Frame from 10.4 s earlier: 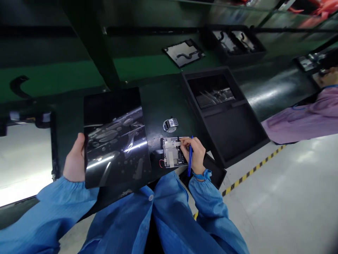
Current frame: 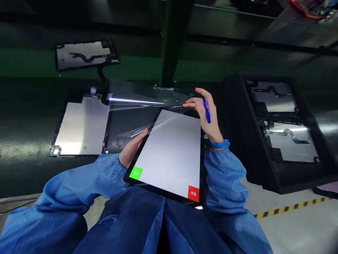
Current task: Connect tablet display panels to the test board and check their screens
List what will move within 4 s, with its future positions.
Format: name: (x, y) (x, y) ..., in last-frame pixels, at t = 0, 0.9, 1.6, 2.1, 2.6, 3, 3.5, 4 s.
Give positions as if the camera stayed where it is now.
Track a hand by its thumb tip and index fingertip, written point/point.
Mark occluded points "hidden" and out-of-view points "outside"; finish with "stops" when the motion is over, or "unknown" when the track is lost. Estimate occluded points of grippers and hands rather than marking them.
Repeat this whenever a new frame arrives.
tablet display panel: hidden (171, 147) (168, 140) (164, 134) (163, 133) (161, 135) (161, 134) (137, 119)
blue pen: (206, 110) (227, 109) (185, 158) (219, 167) (217, 162) (205, 164) (204, 160) (215, 147)
clear protective film: (145, 113) (181, 146) (168, 140) (164, 134) (163, 133) (161, 135) (161, 134) (137, 120)
right hand: (197, 101)/(195, 90) (221, 92)/(217, 96) (177, 154)/(171, 150) (210, 157)/(207, 154) (211, 152)/(208, 149) (195, 158)/(198, 156) (198, 155)/(201, 154) (206, 140)/(208, 132)

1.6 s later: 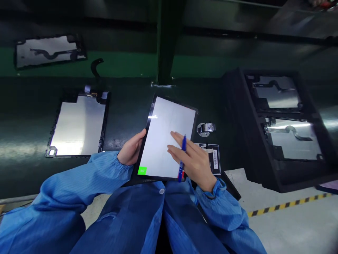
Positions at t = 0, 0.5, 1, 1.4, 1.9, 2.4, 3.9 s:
tablet display panel: (166, 139) (161, 133) (160, 132) (158, 133) (159, 132) (134, 118) (175, 41)
blue pen: (182, 158) (218, 166) (217, 161) (203, 163) (203, 159) (214, 146) (216, 168)
test circuit board: (210, 158) (210, 158) (210, 158) (212, 156) (212, 156) (218, 162) (211, 159)
clear protective film: (166, 139) (162, 133) (161, 132) (159, 133) (159, 132) (133, 118) hidden
left hand: (147, 130)/(162, 130) (137, 129)/(151, 128) (134, 126)/(144, 126) (135, 125)/(146, 125) (135, 125)/(144, 123) (107, 118)/(111, 109) unknown
right hand: (174, 153)/(168, 150) (209, 155)/(206, 153) (210, 151)/(207, 148) (193, 157)/(197, 154) (196, 154)/(200, 153) (205, 139)/(207, 130) (202, 166)/(213, 148)

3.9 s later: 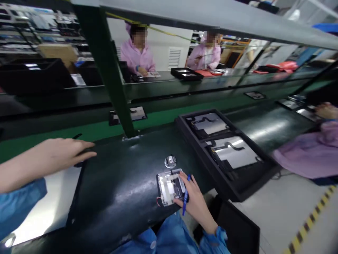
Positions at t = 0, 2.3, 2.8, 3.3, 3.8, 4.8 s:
tablet display panel: (234, 152) hidden hidden hidden (138, 171) (136, 171)
blue pen: (186, 195) (248, 214) (169, 206) (184, 206) (145, 196) (147, 161)
test circuit board: (171, 187) (171, 192) (171, 183) (170, 176) (150, 175) (150, 175)
right hand: (175, 197)/(177, 176) (224, 194)/(250, 191) (156, 202)/(163, 185) (176, 188)/(176, 178) (131, 184)/(139, 194) (136, 154)/(137, 156)

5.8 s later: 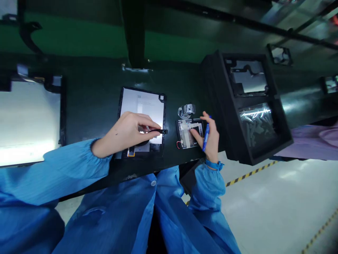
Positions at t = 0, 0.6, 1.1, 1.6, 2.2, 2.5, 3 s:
blue pen: (206, 134) (187, 150) (187, 150) (187, 150) (187, 150) (187, 150) (178, 143)
test circuit board: (190, 133) (176, 143) stops
left hand: (160, 133)/(162, 130) (161, 139)/(163, 138) (161, 140)/(162, 140) (162, 140)/(163, 140) (162, 140)/(162, 140) (163, 140)/(162, 142) (161, 141)/(161, 143)
right hand: (193, 127)/(200, 119) (179, 141)/(182, 134) (179, 141)/(182, 134) (179, 141)/(183, 134) (179, 141)/(182, 134) (179, 141)/(183, 134) (170, 137)/(185, 124)

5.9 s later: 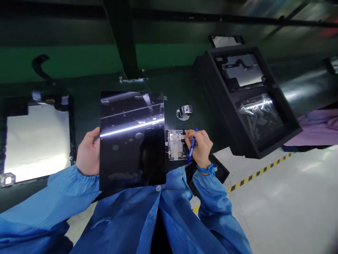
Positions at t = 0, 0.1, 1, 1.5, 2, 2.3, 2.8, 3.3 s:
tablet display panel: hidden (134, 139) (137, 137) (143, 142) (140, 138) (141, 138) (140, 139) hidden
blue pen: (192, 146) (201, 149) (169, 155) (183, 120) (207, 165) (203, 135) (205, 156) (178, 101)
clear protective film: hidden (134, 139) (137, 137) (142, 142) (144, 150) (143, 140) (139, 148) (103, 148)
right hand: (188, 135)/(186, 139) (195, 134)/(192, 133) (156, 148)/(177, 122) (169, 110)/(173, 116) (184, 151)/(185, 152) (181, 119)/(182, 110) (177, 145)/(181, 147) (133, 94)/(138, 60)

